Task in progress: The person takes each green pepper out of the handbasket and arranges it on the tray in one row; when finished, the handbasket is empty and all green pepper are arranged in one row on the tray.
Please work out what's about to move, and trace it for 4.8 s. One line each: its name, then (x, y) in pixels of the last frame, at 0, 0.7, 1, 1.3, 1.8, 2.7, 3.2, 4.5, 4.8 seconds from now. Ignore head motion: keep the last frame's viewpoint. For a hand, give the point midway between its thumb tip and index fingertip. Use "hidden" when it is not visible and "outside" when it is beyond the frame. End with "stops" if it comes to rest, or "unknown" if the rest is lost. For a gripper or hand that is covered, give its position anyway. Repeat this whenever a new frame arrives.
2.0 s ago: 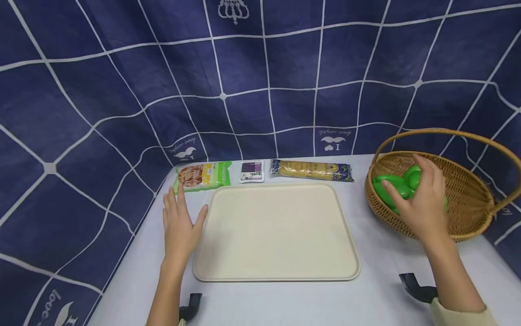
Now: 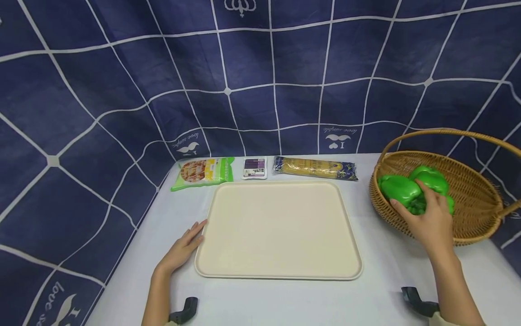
green bell pepper: (401, 190) (363, 183) (323, 192) (310, 204) (310, 210) (276, 206) (241, 200) (214, 201) (215, 201)
right hand: (410, 191) (365, 182) (316, 190) (300, 202) (303, 208) (271, 205) (237, 197) (208, 197) (209, 198)

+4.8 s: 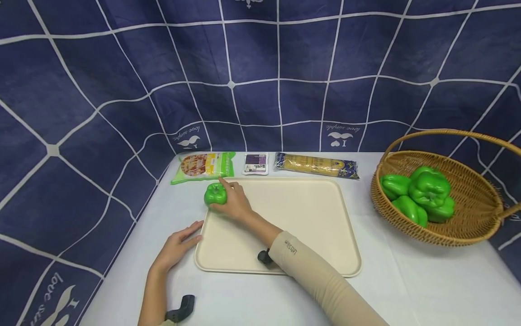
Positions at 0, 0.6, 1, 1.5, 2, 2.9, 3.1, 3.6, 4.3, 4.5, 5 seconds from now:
right hand: (210, 192) (210, 192) (211, 193) (212, 195) (213, 194) (283, 187) (330, 180) (430, 179) (429, 193) stops

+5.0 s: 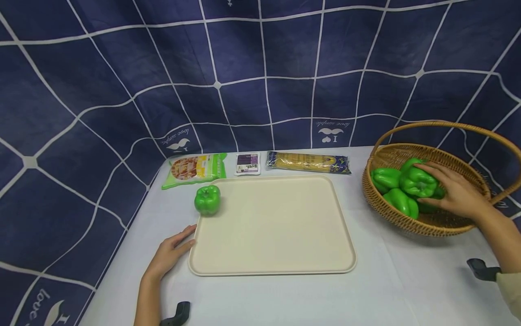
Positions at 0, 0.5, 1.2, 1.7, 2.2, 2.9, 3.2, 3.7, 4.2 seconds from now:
green bell pepper: (418, 181) (424, 178) (366, 181) (297, 177) (254, 180) (245, 194) (245, 195) (233, 195) (232, 195)
right hand: (422, 185) (425, 181) (366, 183) (294, 178) (248, 181) (238, 189) (238, 194) (231, 194) (229, 195)

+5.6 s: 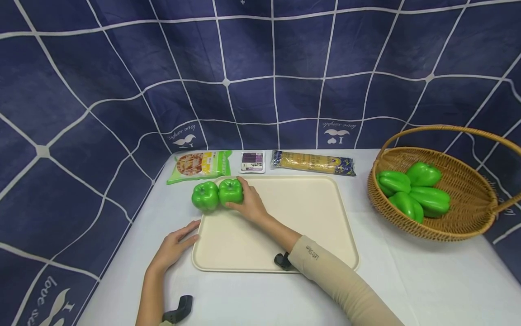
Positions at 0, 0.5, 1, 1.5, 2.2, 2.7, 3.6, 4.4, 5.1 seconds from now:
green bell pepper: (407, 206) (407, 206) (407, 206) (407, 206) (407, 206) (407, 206) (406, 204) (406, 205) (417, 198)
right hand: (227, 191) (227, 191) (230, 190) (266, 186) (394, 170) (405, 187) (409, 201) (409, 198) (426, 189)

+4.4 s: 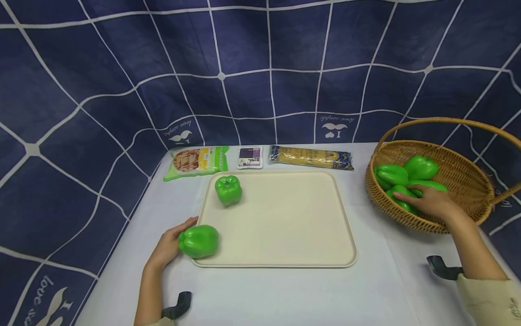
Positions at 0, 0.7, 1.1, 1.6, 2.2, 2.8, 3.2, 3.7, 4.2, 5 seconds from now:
green bell pepper: (228, 189) (228, 189) (228, 189) (228, 189) (228, 189) (228, 189) (228, 189) (228, 189) (228, 189) (206, 199)
green bell pepper: (404, 198) (415, 192) (392, 164) (300, 158) (259, 181) (251, 184) stops
right hand: (407, 191) (424, 182) (403, 166) (301, 161) (260, 181) (253, 183) (251, 184) (246, 180) (210, 202) (196, 200)

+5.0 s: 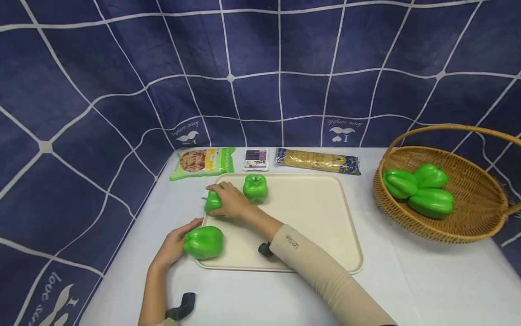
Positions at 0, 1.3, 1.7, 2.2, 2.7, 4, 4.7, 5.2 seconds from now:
green bell pepper: (214, 201) (211, 189) stops
green bell pepper: (255, 187) (255, 187) (255, 187) (255, 187) (255, 187) (237, 189) stops
right hand: (202, 201) (206, 188) (207, 188) (221, 179) (251, 187) (233, 188) (235, 189) (210, 233)

